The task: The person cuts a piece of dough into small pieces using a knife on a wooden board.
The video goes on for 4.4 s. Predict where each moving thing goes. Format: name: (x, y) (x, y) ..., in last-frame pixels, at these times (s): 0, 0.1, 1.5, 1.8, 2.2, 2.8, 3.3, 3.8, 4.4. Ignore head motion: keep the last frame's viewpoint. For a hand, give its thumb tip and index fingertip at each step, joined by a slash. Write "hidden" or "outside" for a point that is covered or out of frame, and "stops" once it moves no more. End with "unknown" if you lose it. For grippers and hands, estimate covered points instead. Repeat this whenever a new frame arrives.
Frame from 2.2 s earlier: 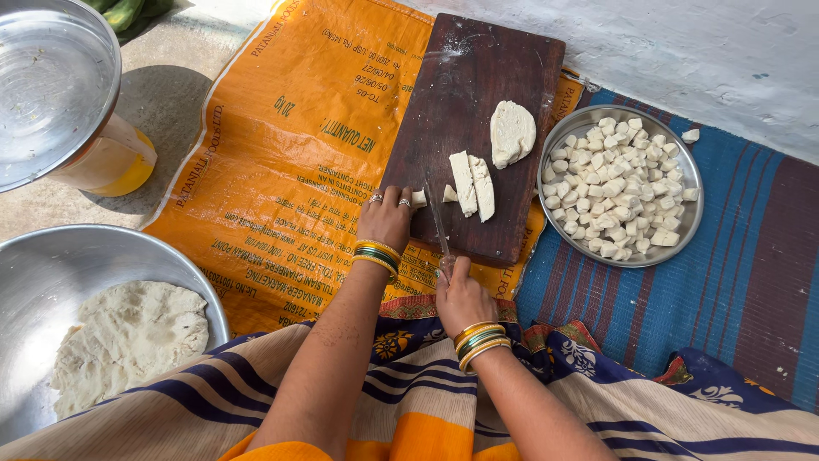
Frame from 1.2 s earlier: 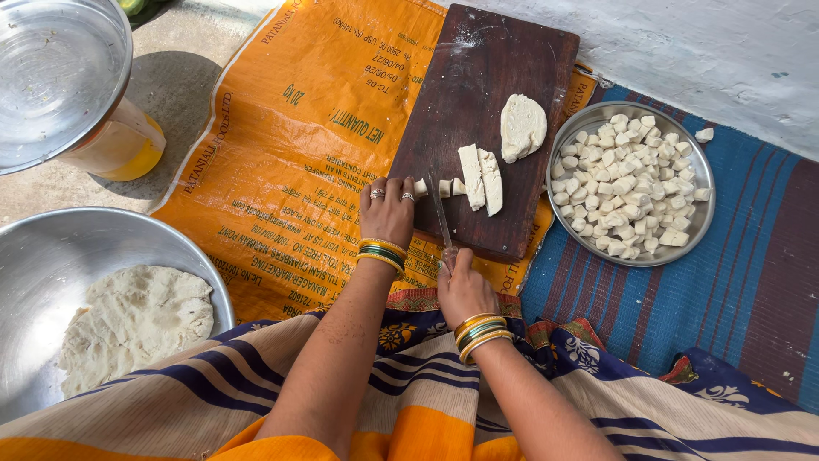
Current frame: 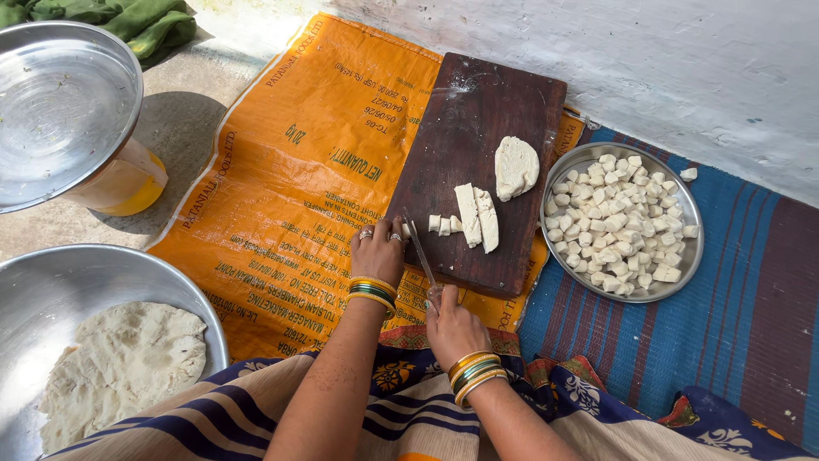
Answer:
knife with wooden handle: (425, 266) (421, 265) (420, 267) (415, 261) (416, 265) (512, 210) stops
handful of small dough pieces: (444, 224) (444, 224) (444, 224) (444, 224) (444, 224) (423, 226) (422, 208) (452, 221) (450, 218)
left hand: (402, 239)/(396, 218) (396, 244)/(394, 226) (405, 250)/(398, 221) (392, 246)/(388, 233) (390, 244)/(391, 243) (403, 244)/(392, 222) (399, 188)/(404, 175) (443, 236)/(448, 215) (451, 218)/(445, 211)
right hand: (431, 306)/(448, 296) (426, 309)/(444, 301) (424, 306)/(441, 298) (422, 307)/(440, 294) (426, 305)/(443, 295) (492, 251)/(498, 247) stops

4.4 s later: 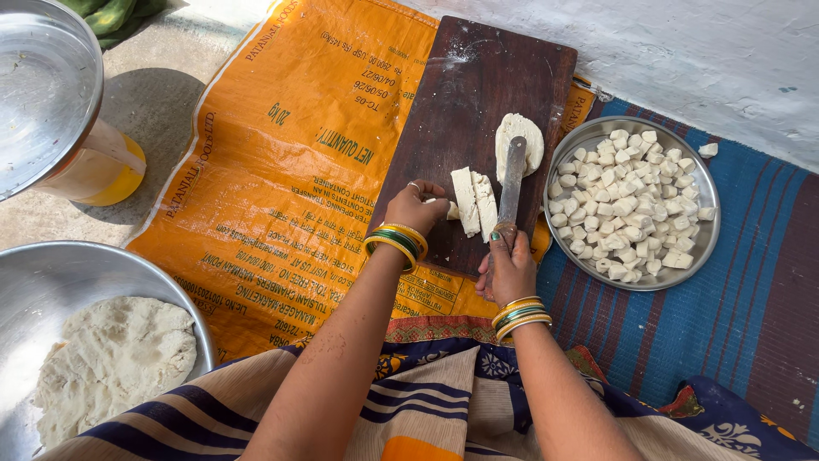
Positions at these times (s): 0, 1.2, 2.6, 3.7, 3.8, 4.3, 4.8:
knife with wooden handle: (509, 197) (427, 221) (431, 196) (431, 196) (431, 196) (431, 196) (428, 208)
handful of small dough pieces: (442, 207) (392, 212) (488, 244) hidden hidden hidden hidden
flat dough strip: (465, 201) (465, 201) (465, 201) (464, 204) (466, 204) (437, 188) (406, 214)
tapered dough strip: (485, 205) (485, 205) (485, 205) (485, 205) (485, 205) (487, 184) (482, 190)
left hand: (445, 204)/(440, 196) (376, 189)/(386, 182) (475, 227)/(475, 208) (463, 217)/(442, 192) (466, 191)/(435, 179) (441, 165)/(413, 151) (375, 160)/(400, 180)
right hand: (494, 234)/(492, 237) (441, 239)/(473, 220) (490, 218)/(480, 218) (741, 236)/(712, 238) (665, 209)/(661, 211) (501, 210)/(521, 194) (457, 250)/(468, 230)

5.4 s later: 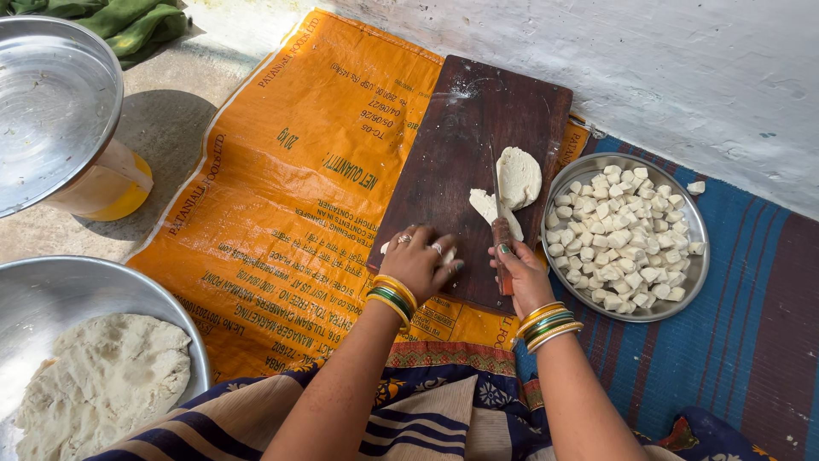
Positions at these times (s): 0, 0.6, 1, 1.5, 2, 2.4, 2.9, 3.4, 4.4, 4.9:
knife with wooden handle: (498, 215) (505, 206) (492, 277) (476, 317) (495, 310) (468, 339) (462, 340) (460, 339) (442, 338) (438, 325)
left hand: (462, 261)/(455, 235) (451, 225)/(448, 187) (437, 264)/(445, 234) (435, 254)/(448, 229) (446, 261)/(449, 231) (435, 252)/(436, 245) (438, 254)/(436, 240) (426, 251)/(427, 242) (411, 255)/(411, 246) (413, 260)/(417, 240)
right hand: (502, 245)/(496, 237) (494, 256)/(490, 242) (476, 293)/(485, 291) (456, 326)/(474, 321) (464, 322)/(481, 323) (451, 336)/(471, 331) (452, 340)/(473, 328) (449, 335)/(468, 326) (440, 334)/(457, 323) (435, 331)/(456, 320)

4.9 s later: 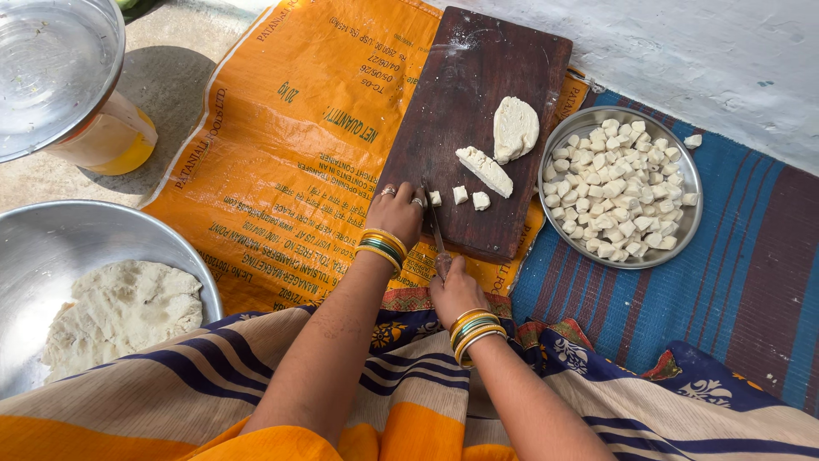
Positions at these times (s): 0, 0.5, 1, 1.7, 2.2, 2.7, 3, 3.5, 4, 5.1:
knife with wooden handle: (436, 234) (436, 233) (439, 221) (428, 239) (427, 234) (423, 229) (439, 221) (423, 235) (420, 225) (534, 181)
left hand: (415, 212)/(418, 193) (410, 204)/(411, 185) (415, 212)/(410, 184) (410, 211)/(406, 199) (404, 209)/(398, 193) (402, 216)/(402, 203) (402, 223)/(398, 195) (401, 200)/(401, 187) (397, 208)/(398, 192) (423, 169)/(413, 170)
right hand: (436, 278)/(456, 269) (437, 278)/(454, 266) (442, 266)/(458, 259) (429, 273)/(447, 264) (431, 279)/(451, 265) (425, 273)/(445, 264) (441, 268)/(459, 258) (428, 281)/(448, 267) (428, 272)/(445, 261) (510, 207)/(510, 211)

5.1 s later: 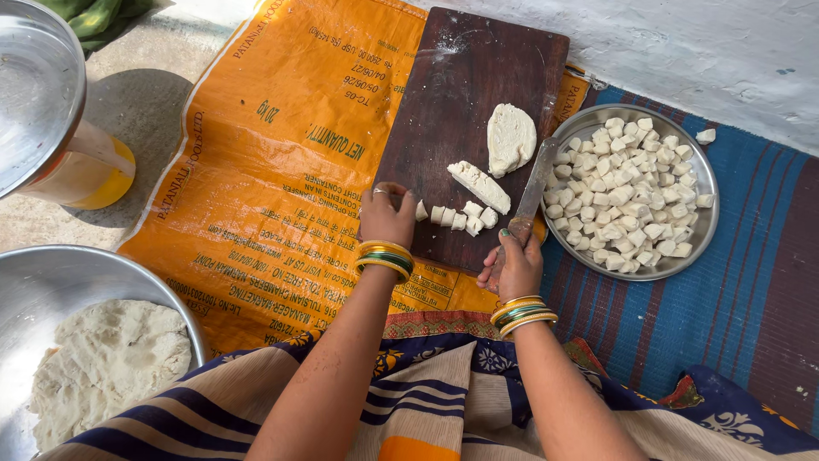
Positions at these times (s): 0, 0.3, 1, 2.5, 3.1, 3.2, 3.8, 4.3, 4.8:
knife with wooden handle: (530, 201) (532, 197) (533, 200) (492, 131) (482, 156) stops
handful of small dough pieces: (457, 218) (482, 222) (459, 206) (430, 217) stops
small dough lump: hidden hidden (490, 217) (490, 218) (509, 241) (497, 238) (486, 238) (490, 231) (484, 228)
left hand: (410, 194)/(400, 194) (495, 233)/(477, 195) (461, 230)/(463, 206) (415, 182)/(404, 185) (408, 180)/(411, 189) (436, 195)/(437, 191) (474, 239)/(475, 232) (456, 201)/(450, 199) (422, 192)/(419, 186)
right hand: (505, 231)/(506, 234) (508, 230)/(504, 235) (508, 230)/(504, 232) (487, 221)/(496, 199) (524, 216)/(504, 220) (507, 223)/(494, 219) (491, 234)/(489, 228) (492, 222)/(487, 221) (467, 224)/(467, 202)

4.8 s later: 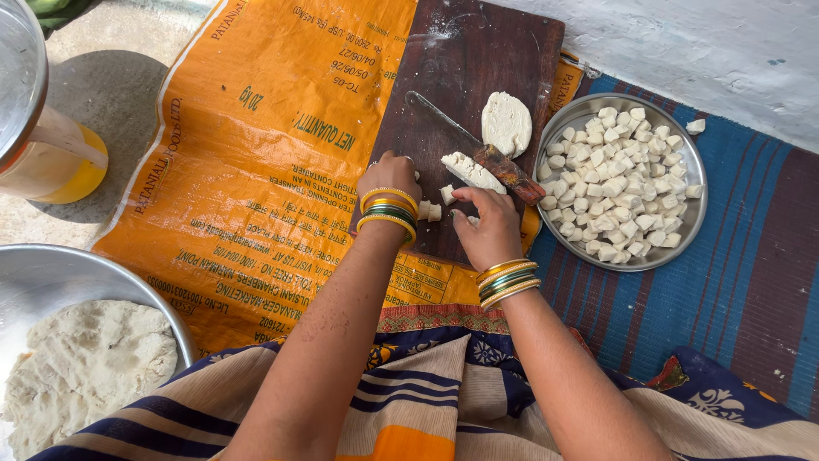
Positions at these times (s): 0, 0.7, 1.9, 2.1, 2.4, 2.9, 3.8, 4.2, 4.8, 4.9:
handful of small dough pieces: (429, 210) (429, 210) (429, 210) (429, 210) (429, 210) (429, 210) (429, 210) (410, 206) (422, 213) (438, 212)
small dough lump: (472, 220) (469, 218) (484, 190) (501, 199) (504, 191) (526, 212) (480, 227) (484, 218) (447, 221) (457, 219)
left hand: (408, 182)/(405, 176) (442, 176)/(438, 180) (464, 197)/(469, 183) (409, 164)/(419, 156) (374, 165)/(383, 162) (377, 168)/(385, 166) (363, 182)/(381, 195) (415, 220)/(409, 188) (416, 222)/(417, 202) (430, 219)/(432, 199)
right hand: (455, 216)/(455, 193) (479, 212)/(470, 204) (485, 196)/(479, 186) (521, 199)/(501, 188) (511, 192)/(503, 181) (540, 172)/(524, 199) (478, 202)/(461, 199) (475, 196)/(470, 200) (438, 227)/(425, 194) (441, 224)/(433, 194)

